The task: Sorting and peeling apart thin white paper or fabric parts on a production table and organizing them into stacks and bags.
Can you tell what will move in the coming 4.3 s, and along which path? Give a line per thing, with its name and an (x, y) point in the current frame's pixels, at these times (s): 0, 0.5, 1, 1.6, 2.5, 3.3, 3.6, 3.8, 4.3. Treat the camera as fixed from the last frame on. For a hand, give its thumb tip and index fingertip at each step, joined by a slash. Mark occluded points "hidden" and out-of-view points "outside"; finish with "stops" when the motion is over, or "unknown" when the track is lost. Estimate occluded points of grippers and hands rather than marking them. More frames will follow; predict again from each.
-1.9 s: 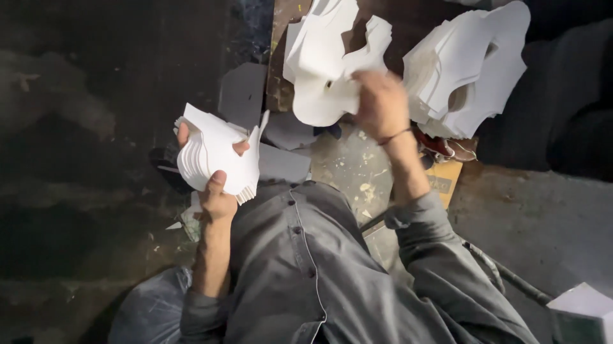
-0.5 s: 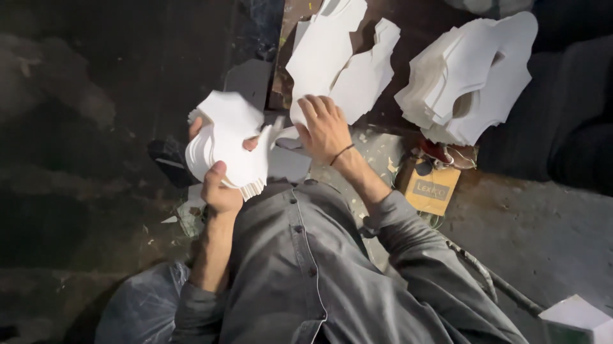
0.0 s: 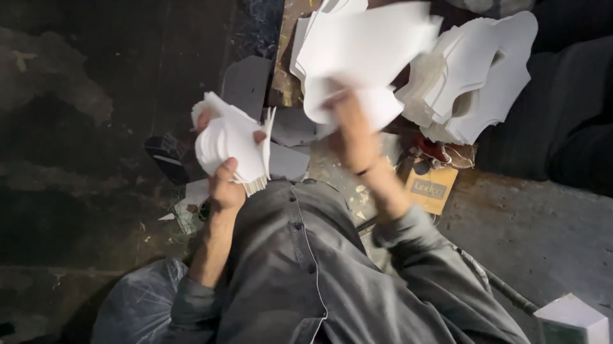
white fabric cutout: hidden (351, 60) (349, 62) (258, 129) hidden hidden hidden hidden hidden
white fabric cutout: hidden hidden hidden (347, 63) (319, 95) hidden hidden hidden hidden
white fabric cutout: hidden hidden hidden hidden hidden (358, 59) (280, 122) (251, 131) hidden
white fabric cutout: hidden hidden hidden hidden hidden hidden (353, 59) (346, 60) (408, 69)
left hand: (231, 163)/(204, 110) (219, 162)/(201, 122) (223, 162)/(200, 114) (238, 168)/(213, 119) (237, 169)/(208, 114) (227, 165)/(196, 115) (237, 163)/(209, 119) (225, 165)/(203, 120) (222, 164)/(195, 115)
right hand: (338, 122)/(333, 98) (327, 123)/(322, 92) (309, 111)/(314, 94) (267, 177)/(254, 158) (304, 133)/(294, 116) (395, 67)/(390, 59) (278, 160)/(270, 146) (313, 108)/(314, 87) (427, 68)/(416, 64)

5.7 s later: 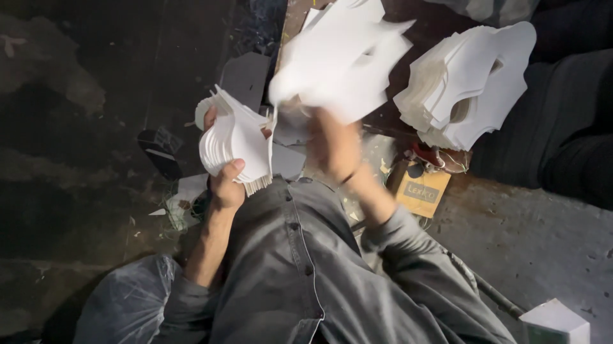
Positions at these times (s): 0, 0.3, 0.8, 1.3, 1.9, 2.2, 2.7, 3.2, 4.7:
white fabric cutout: (335, 67) (254, 129) hidden hidden hidden hidden hidden hidden hidden
white fabric cutout: hidden (350, 60) (345, 63) (260, 112) hidden hidden hidden hidden hidden
white fabric cutout: hidden hidden hidden (353, 57) (364, 62) (272, 134) hidden hidden hidden
white fabric cutout: hidden hidden hidden hidden hidden (351, 58) (351, 59) (406, 74) hidden
left hand: (238, 163)/(213, 107) (224, 163)/(221, 123) (216, 159)/(197, 110) (235, 160)/(210, 111) (230, 166)/(198, 110) (235, 168)/(212, 111) (224, 165)/(207, 116) (224, 163)/(198, 107) (236, 163)/(203, 114)
right hand: (325, 116)/(314, 103) (298, 108)/(298, 92) (351, 91)/(350, 82) (273, 168)/(258, 146) (379, 83)/(380, 78) (262, 165)/(255, 143) (316, 102)/(318, 80) (435, 74)/(429, 69) (379, 81)/(378, 73)

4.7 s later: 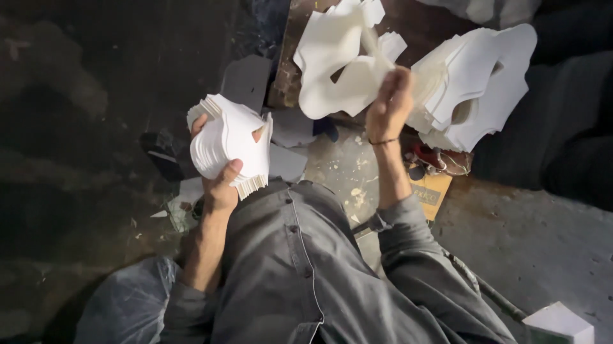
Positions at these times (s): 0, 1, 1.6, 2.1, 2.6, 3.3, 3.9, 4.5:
white fabric cutout: hidden hidden (354, 58) (349, 61) (259, 112) hidden hidden hidden
white fabric cutout: hidden hidden hidden hidden (346, 69) (382, 80) (266, 112) hidden
left hand: (238, 162)/(206, 113) (231, 163)/(200, 109) (238, 165)/(210, 117) (242, 164)/(212, 114) (238, 163)/(214, 117) (229, 163)/(200, 113) (248, 182)/(228, 114) (240, 169)/(206, 113)
right hand: (382, 81)/(381, 73) (329, 122)/(328, 110) (311, 109)/(311, 89) (347, 87)/(345, 78) (282, 148)/(277, 136) (393, 87)/(398, 78) (260, 158)/(247, 126) (366, 82)/(364, 72)

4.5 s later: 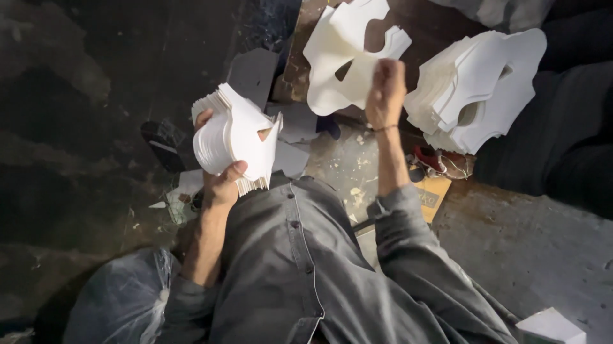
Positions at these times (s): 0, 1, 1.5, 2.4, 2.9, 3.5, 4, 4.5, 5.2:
bundle of white fabric cutouts: (235, 139) (235, 139) (236, 131) (239, 129) (237, 146) (241, 141) (272, 110) (322, 207) (390, 71)
white fabric cutout: hidden (373, 54) (264, 103) hidden hidden hidden hidden hidden hidden
white fabric cutout: hidden hidden (351, 58) (272, 114) (252, 102) hidden hidden hidden hidden
white fabric cutout: hidden hidden hidden (347, 58) (351, 57) (327, 81) (305, 108) hidden hidden
left hand: (243, 163)/(210, 107) (234, 164)/(210, 112) (239, 166)/(226, 124) (239, 163)/(219, 123) (223, 162)/(205, 113) (231, 168)/(235, 126) (250, 162)/(255, 88) (263, 247)/(350, 217) (336, 128)/(330, 43)
right hand: (371, 79)/(369, 69) (405, 73)/(406, 54) (267, 162)/(254, 133) (262, 178)/(250, 149) (333, 113)/(328, 92) (355, 101)/(354, 93) (284, 179)/(284, 138) (359, 242)/(330, 195) (445, 110)/(464, 69)

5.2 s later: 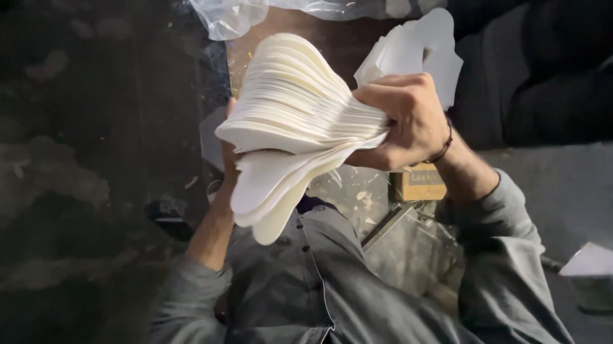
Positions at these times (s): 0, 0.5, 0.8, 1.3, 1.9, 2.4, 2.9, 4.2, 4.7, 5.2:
bundle of white fabric cutouts: (297, 129) (289, 111) (347, 83) (428, 33) (435, 38) (431, 25) hidden hidden hidden hidden
tall stack of white fabric cutouts: (412, 57) (412, 57) (412, 57) (412, 57) outside (470, 7) (415, 22) stops
clear plastic bag: (259, 11) (259, 11) (259, 11) (259, 11) (259, 11) (259, 11) (259, 11) outside outside outside
left hand: (275, 186)/(240, 124) (262, 93)/(258, 76) (306, 56)/(306, 26) (412, 17)/(372, 26) (419, 10)/(380, 9) outside (282, 42)/(251, 34) (228, 57)/(205, 64) (226, 49)/(205, 58) (240, 49)/(217, 57)
right hand: (352, 148)/(357, 108) (318, 111)/(330, 87) (393, 101)/(407, 67) (468, 40)/(458, 43) (477, 54)/(458, 50) (469, 25)/(491, 8) (455, 28)/(489, 10) outside outside outside

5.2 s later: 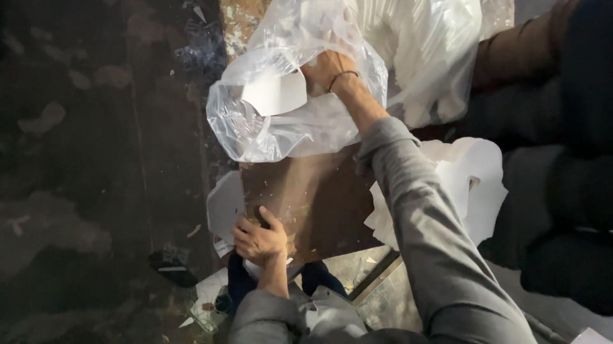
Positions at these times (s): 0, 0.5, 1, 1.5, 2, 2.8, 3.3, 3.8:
clear plastic bag: (292, 96) (293, 87) (282, 73) (283, 101) (306, 145) stops
loose stack of white fabric cutouts: (292, 76) (287, 69) (287, 43) (263, 142) (257, 191) (282, 238) (283, 215) (295, 217)
white fabric cutout: hidden hidden hidden hidden hidden (353, 222) (417, 219) hidden
left hand: (263, 208)/(241, 216) (264, 209)/(244, 218) (262, 207)/(241, 216) (250, 201)/(234, 210) (208, 223)/(230, 204) (266, 269)/(226, 256) (267, 259)/(248, 238) (243, 265)/(265, 232)
right hand: (298, 62)/(311, 45) (307, 55)/(309, 21) (324, 42)/(320, 8) (288, 166)/(274, 142) (302, 237)/(272, 217) (358, 217)/(328, 234) (523, 231)/(514, 232) (330, 249)/(323, 244)

